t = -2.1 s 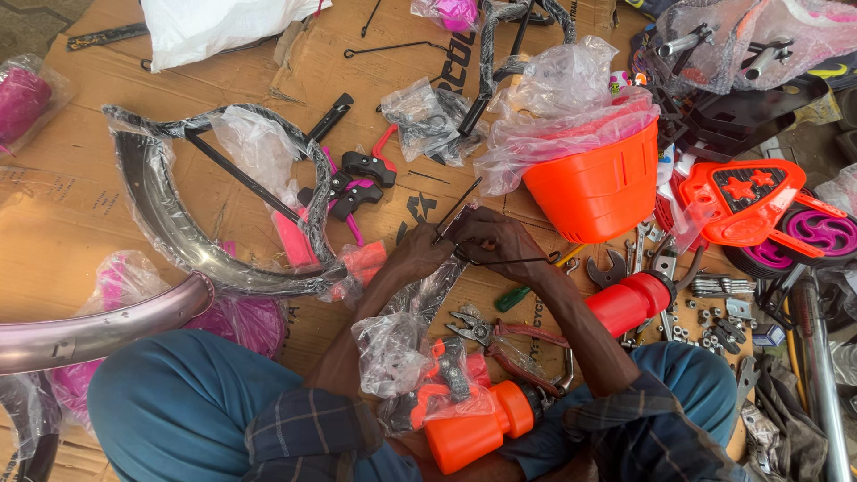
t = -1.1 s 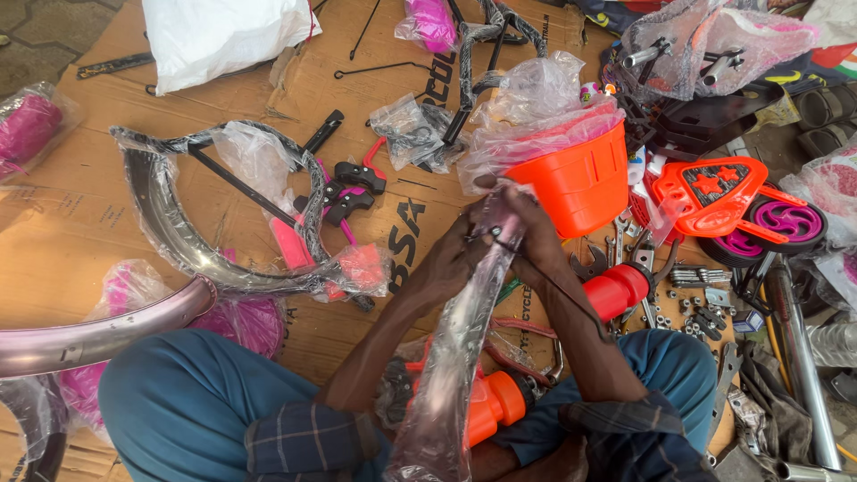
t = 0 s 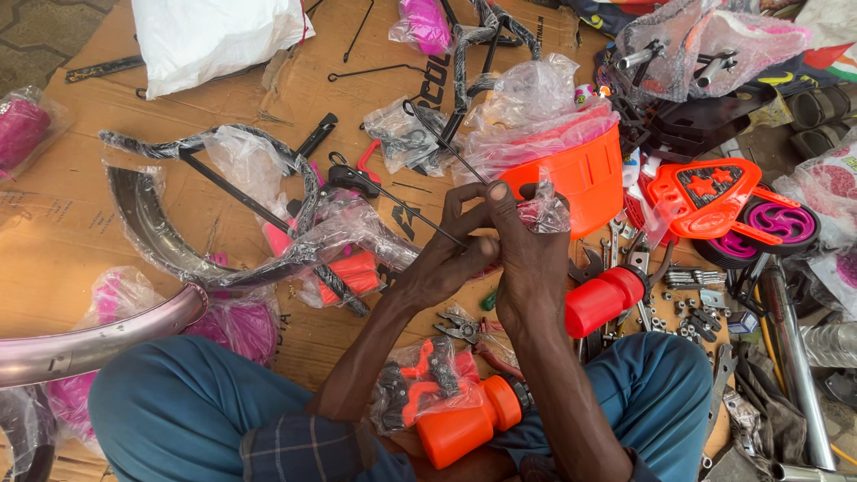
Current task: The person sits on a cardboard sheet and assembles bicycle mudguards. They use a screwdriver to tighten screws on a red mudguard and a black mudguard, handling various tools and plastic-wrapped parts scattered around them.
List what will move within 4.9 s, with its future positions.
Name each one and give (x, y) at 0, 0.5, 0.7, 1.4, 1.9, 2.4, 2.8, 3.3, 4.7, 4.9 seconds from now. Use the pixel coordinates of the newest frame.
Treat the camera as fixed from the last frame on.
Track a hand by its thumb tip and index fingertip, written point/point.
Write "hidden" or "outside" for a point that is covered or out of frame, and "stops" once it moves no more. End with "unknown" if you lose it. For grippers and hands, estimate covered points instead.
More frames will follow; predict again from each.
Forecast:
plastic-wrapped red mudguard with wire stay: (408, 252) (462, 222) (449, 197) (430, 194) (430, 184) (431, 184) (436, 185) (435, 210) (447, 214) (443, 221)
yellow screwdriver with green handle: (491, 299) (491, 299) (491, 299) (538, 313) (528, 346) (521, 338) (523, 339) (521, 353) (522, 361) (520, 365)
left hand: (495, 244)/(514, 208) (501, 267)/(518, 222) (457, 234)/(461, 217) (417, 215)/(439, 183) (443, 233)/(446, 199) (427, 207)/(439, 187) (431, 210)/(444, 186) (414, 178)/(410, 219) (444, 185)/(458, 207) (442, 193)/(453, 214)
right hand: (502, 190)/(518, 180) (516, 198)/(530, 184) (509, 223)/(522, 197) (543, 358)/(540, 341) (558, 427)/(568, 387) (555, 425)/(563, 389) (556, 423)/(563, 389) (560, 433)/(564, 405) (570, 428)/(537, 423) (548, 451)/(555, 422)

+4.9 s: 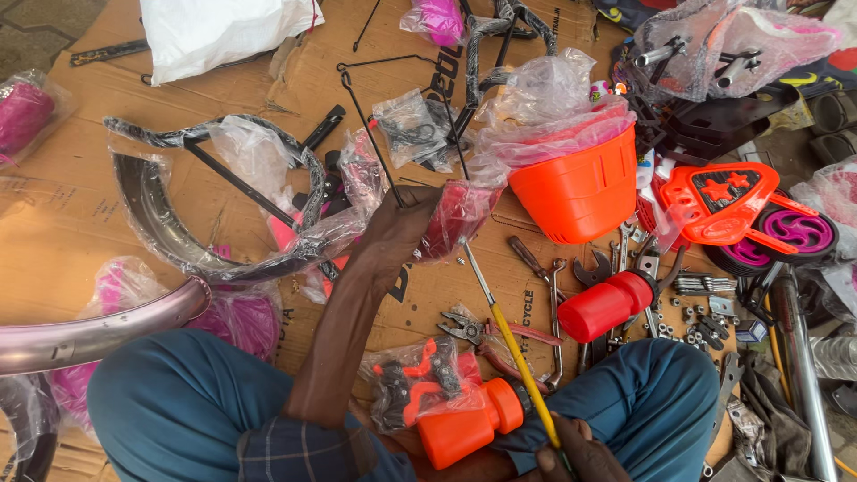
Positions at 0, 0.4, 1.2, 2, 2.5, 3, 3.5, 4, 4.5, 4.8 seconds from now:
plastic-wrapped red mudguard with wire stay: (449, 220) (453, 218) (445, 218) (449, 218) (442, 221) (444, 223) (445, 195) (435, 205) (439, 203) (445, 207)
yellow screwdriver with green handle: (522, 364) (525, 369) (516, 373) (525, 371) (510, 378) (511, 383) (522, 349) (517, 357) (523, 363) (517, 371)
left hand: (448, 191)/(459, 212) (454, 195)/(465, 212) (444, 198)/(448, 226) (451, 191)/(456, 226) (444, 200)/(446, 229) (441, 204)/(455, 229) (423, 154)/(416, 212) (437, 179)/(442, 214) (448, 184)/(463, 210) (451, 187)/(470, 207)
right hand: (548, 451)/(557, 422) (548, 456)/(544, 423) (562, 469)/(529, 432) (541, 455)/(543, 418) (532, 442)/(548, 415) (533, 440)/(543, 415) (551, 427)/(553, 402) (541, 433)/(555, 415) (542, 442)/(545, 407) (534, 447)/(541, 416)

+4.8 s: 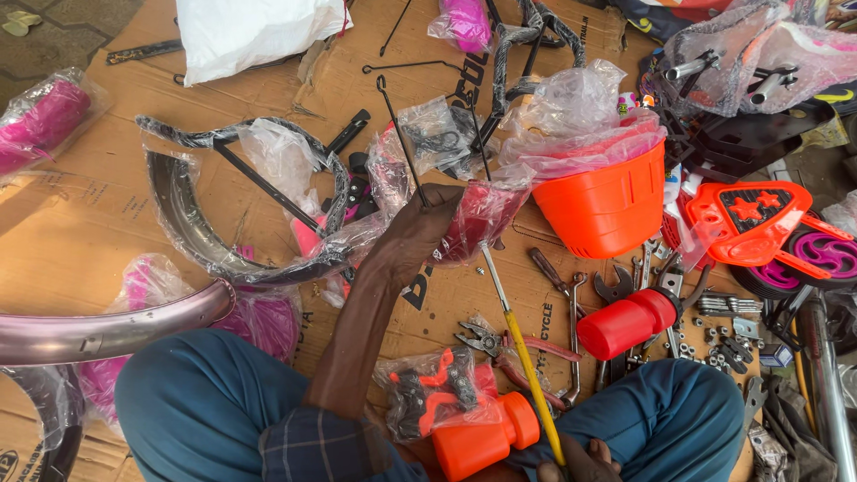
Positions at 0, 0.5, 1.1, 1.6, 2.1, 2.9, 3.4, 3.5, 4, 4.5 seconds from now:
plastic-wrapped red mudguard with wire stay: (474, 218) (472, 220) (444, 150) (287, 82) (8, 156) outside outside stops
glossy red mudguard with silver underside: (99, 336) (99, 336) (99, 336) (99, 336) (99, 336) (99, 336) (99, 336) (99, 336) (72, 348) (260, 178)
yellow screwdriver with green handle: (533, 380) (531, 378) (607, 337) (514, 340) (514, 337) (503, 337) (516, 335) (515, 333) (516, 331) (522, 331)
left hand: (475, 194)/(493, 215) (472, 199)/(490, 215) (438, 108)/(478, 103) (242, 3)/outside (76, 26)/(61, 81) (110, 162)/(74, 182) (342, 291)/(317, 271) (298, 252)/(283, 234) (157, 328)/(172, 300) (226, 109)/(216, 79)
right hand: (548, 459)/(556, 428) (553, 452)/(555, 430) (606, 403)/(602, 383) (520, 385)/(523, 371) (520, 384)/(527, 370) (515, 383)/(520, 371) (526, 377)/(537, 359) (529, 373)/(537, 360) (537, 371)/(539, 356) (544, 369)/(545, 353)

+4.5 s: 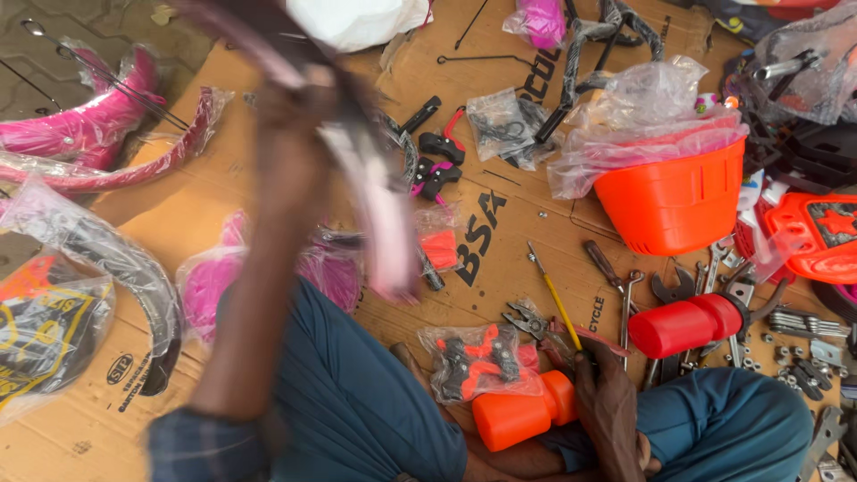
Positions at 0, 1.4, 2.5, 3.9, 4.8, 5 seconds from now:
glossy red mudguard with silver underside: (341, 127) (621, 251) (601, 258) (503, 167) (538, 199) (529, 194)
yellow screwdriver with green handle: (562, 315) (571, 307) (571, 307) (598, 300) (680, 123) (660, 122)
left hand: (321, 70)/(314, 47) (552, 214)/(510, 231) (508, 195)/(500, 171) (515, 207)/(522, 190) (561, 239)/(555, 238) (559, 234)/(554, 230)
right hand: (582, 355)/(584, 341) (765, 282)/(743, 267) (596, 316)/(606, 320) (611, 344)/(607, 325) outside outside

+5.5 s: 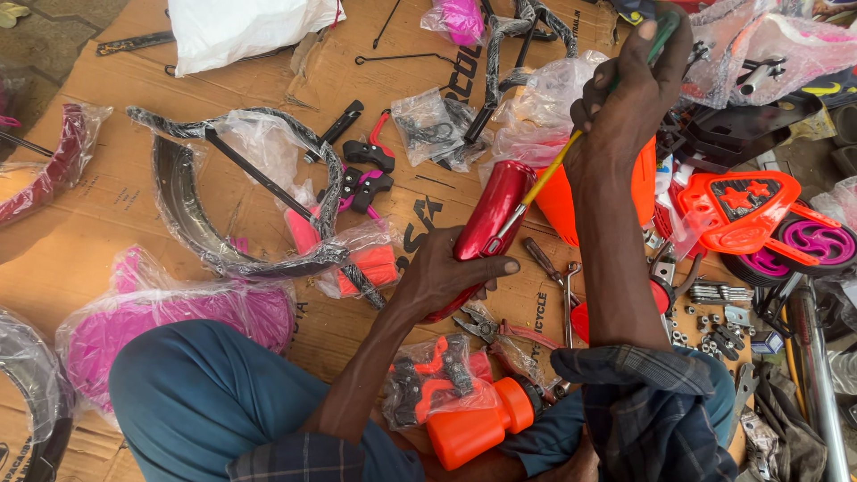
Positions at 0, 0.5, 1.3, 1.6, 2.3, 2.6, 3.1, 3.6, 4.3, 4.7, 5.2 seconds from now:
glossy red mudguard with silver underside: (485, 234) (474, 228) (420, 120) (430, 132) (454, 134) (446, 142) (464, 179) (467, 193) (480, 175) (449, 153) (372, 144)
yellow screwdriver with green handle: (565, 151) (564, 186) (604, 281) (580, 258) stops
red-handled pliers: (503, 339) (503, 339) (503, 339) (504, 341) (540, 317) (516, 300) (504, 282) (502, 283) (499, 280) (496, 279) (484, 353)
left hand: (513, 267)/(496, 259) (504, 256)/(487, 249) (460, 169)/(447, 154) (466, 184)/(451, 164) (461, 175)/(455, 137) (454, 182)/(448, 144) (458, 203)/(473, 173) (455, 206)/(478, 187) (468, 205)/(471, 163) (448, 182)/(449, 147) (317, 99)/(330, 97)
right hand: (654, 22)/outside (682, 78)/(767, 53) (522, 248)/(514, 213) (507, 327)/(512, 301) (538, 367)/(533, 325) (518, 342)/(505, 298) (510, 315)/(500, 265) (519, 298)/(497, 273) (486, 304)/(477, 275) (486, 315)/(481, 294) (495, 335)/(495, 302)

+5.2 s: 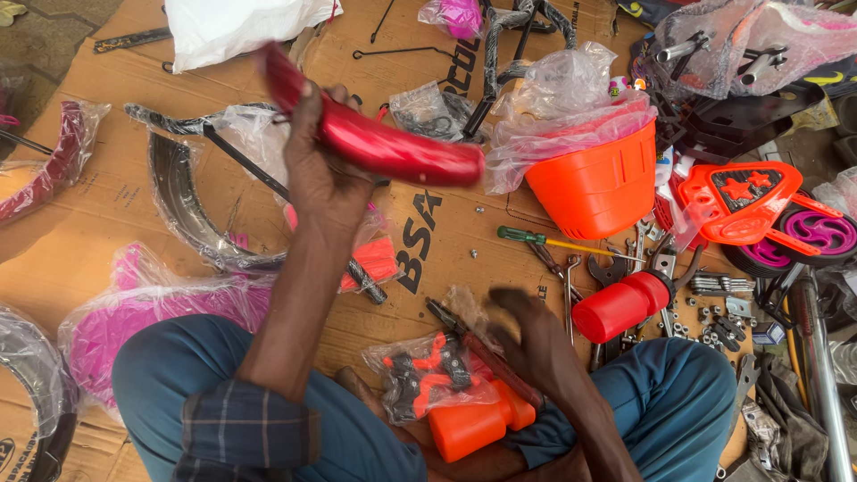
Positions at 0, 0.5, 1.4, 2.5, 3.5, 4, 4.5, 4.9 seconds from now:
glossy red mudguard with silver underside: (364, 138) (505, 207) (417, 168) (416, 162) (420, 165) (415, 168) (421, 182) (423, 193)
small silver bolt with nut: (542, 291) (517, 269) (476, 234) (460, 190) (461, 193) (457, 195) (464, 195) (462, 203)
left hand: (308, 93)/(322, 92) (454, 172)/(441, 150) (452, 189)/(451, 177) (449, 192)/(448, 177) (449, 193)/(451, 178) (449, 192)/(446, 176) (452, 196)/(452, 183) (452, 203)/(456, 193)
right hand: (490, 328)/(490, 295) (582, 152)/(566, 160) (486, 232)/(478, 229) (470, 191)/(473, 193) (466, 189)/(467, 201) (462, 214)/(454, 191) (482, 184)/(472, 179) (467, 194)/(460, 190)

